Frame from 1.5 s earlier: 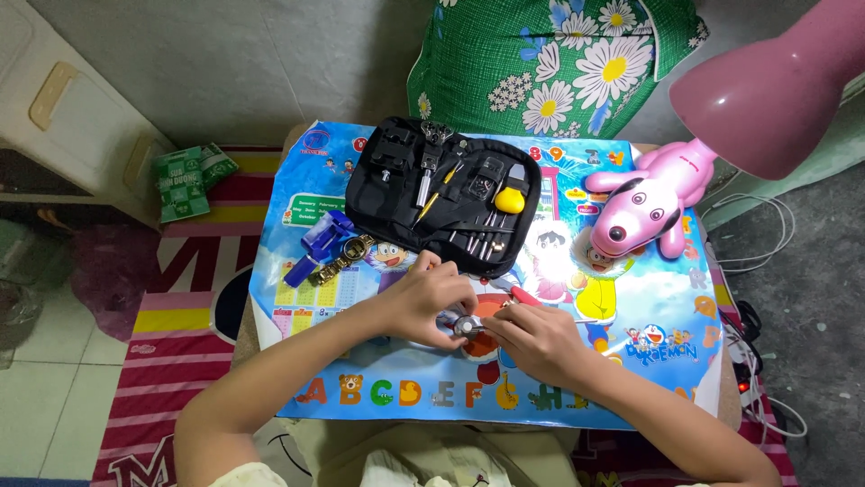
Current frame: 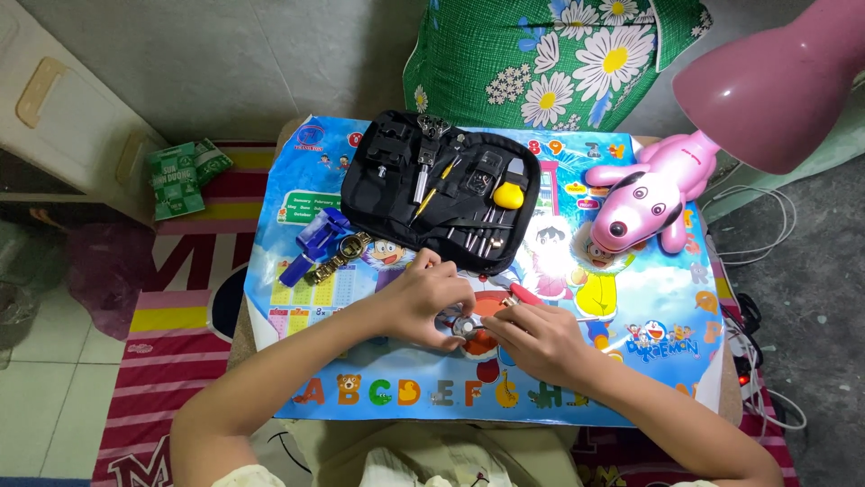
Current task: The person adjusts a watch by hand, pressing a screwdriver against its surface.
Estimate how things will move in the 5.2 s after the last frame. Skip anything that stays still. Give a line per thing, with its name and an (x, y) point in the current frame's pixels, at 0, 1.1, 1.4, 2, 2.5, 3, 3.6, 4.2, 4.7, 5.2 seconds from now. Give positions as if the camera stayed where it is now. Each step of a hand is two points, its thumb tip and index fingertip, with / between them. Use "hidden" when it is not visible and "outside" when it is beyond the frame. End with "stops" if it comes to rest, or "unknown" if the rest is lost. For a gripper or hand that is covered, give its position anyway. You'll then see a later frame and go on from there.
left hand: (461, 342)/(465, 314) (461, 343)/(467, 316) (462, 339)/(466, 316) (462, 351)/(470, 322) (467, 316)/(469, 306) (476, 318)/(460, 308) (465, 289)/(468, 288) (447, 304)/(456, 309) (424, 291)/(424, 311) (428, 281)/(433, 306)

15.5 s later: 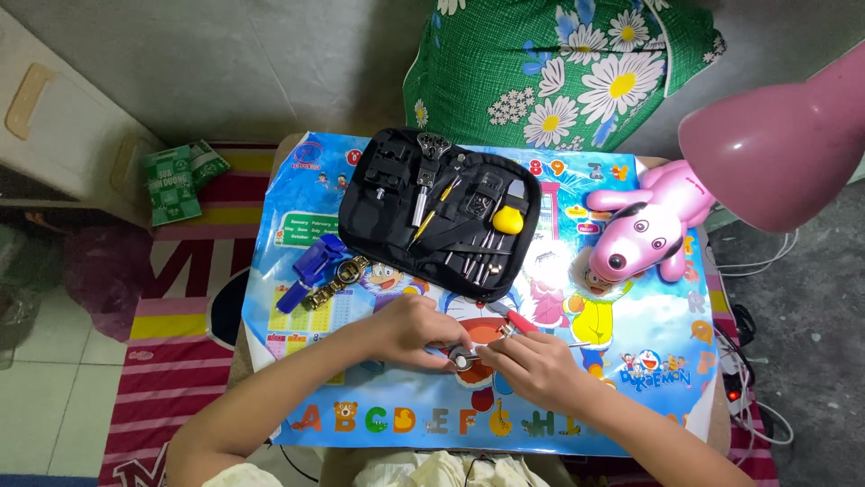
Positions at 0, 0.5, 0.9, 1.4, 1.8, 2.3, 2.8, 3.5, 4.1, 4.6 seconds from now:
left hand: (449, 366)/(463, 350) (451, 368)/(462, 351) (450, 365)/(463, 349) (446, 366)/(460, 352) (446, 365)/(460, 351) (449, 371)/(460, 354) (459, 371)/(440, 354) (461, 374)/(443, 357) (459, 375)/(439, 356) (450, 368)/(461, 354)

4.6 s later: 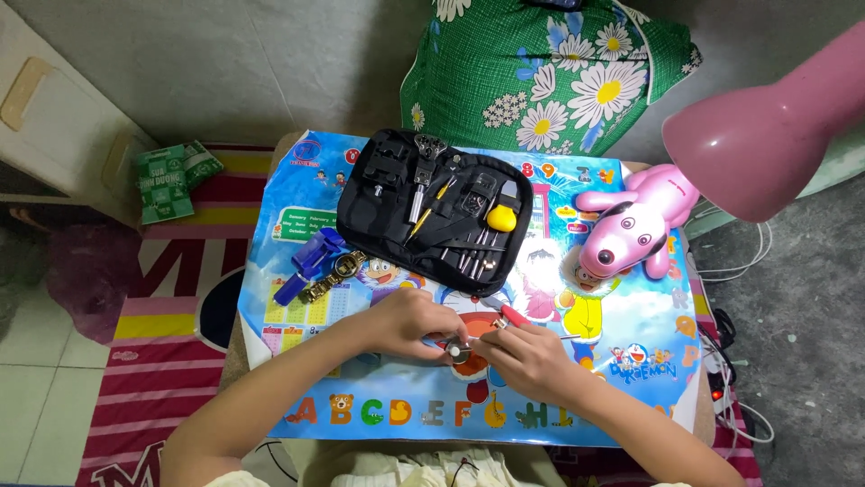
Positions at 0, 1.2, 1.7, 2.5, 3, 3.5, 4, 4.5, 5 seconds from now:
thin metal screwdriver: (478, 348) (480, 344) (480, 345) (479, 342) (476, 344) (477, 342) (541, 199) hidden hidden
left hand: (447, 358)/(457, 344) (446, 361)/(460, 341) (454, 365)/(441, 349) (454, 363)/(440, 346) (457, 359)/(437, 343) (458, 356)/(437, 343) (453, 358)/(434, 342) (453, 355)/(456, 335) (452, 355)/(455, 340)
right hand: (482, 350)/(474, 345) (487, 343)/(477, 338) (482, 344)/(477, 342) (480, 342)/(476, 341) (482, 344)/(476, 341) (482, 340)/(474, 341) (534, 209)/(524, 201) (572, 13)/outside outside

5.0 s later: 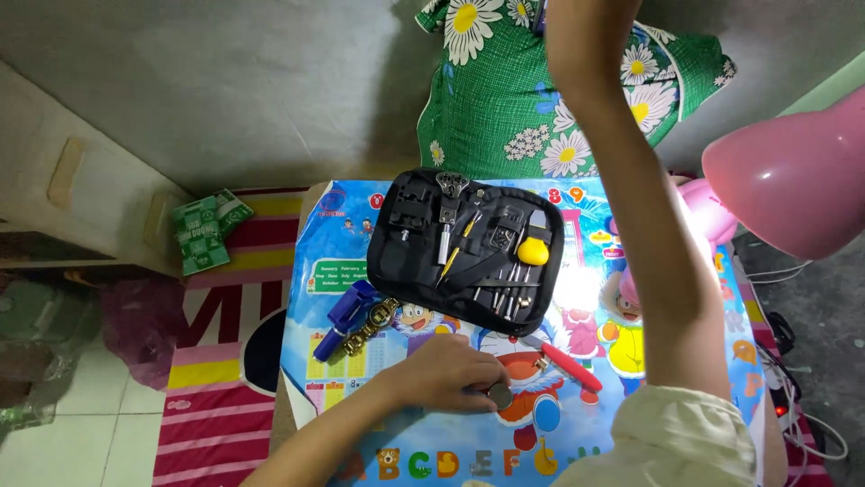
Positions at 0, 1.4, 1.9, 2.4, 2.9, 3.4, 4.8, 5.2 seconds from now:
left hand: (490, 408)/(492, 391) (489, 410)/(492, 377) (490, 407)/(496, 360) (486, 410)/(494, 396) (485, 410)/(490, 393) stops
right hand: (533, 17)/(526, 20) (527, 393)/(507, 380) (523, 395)/(519, 392) stops

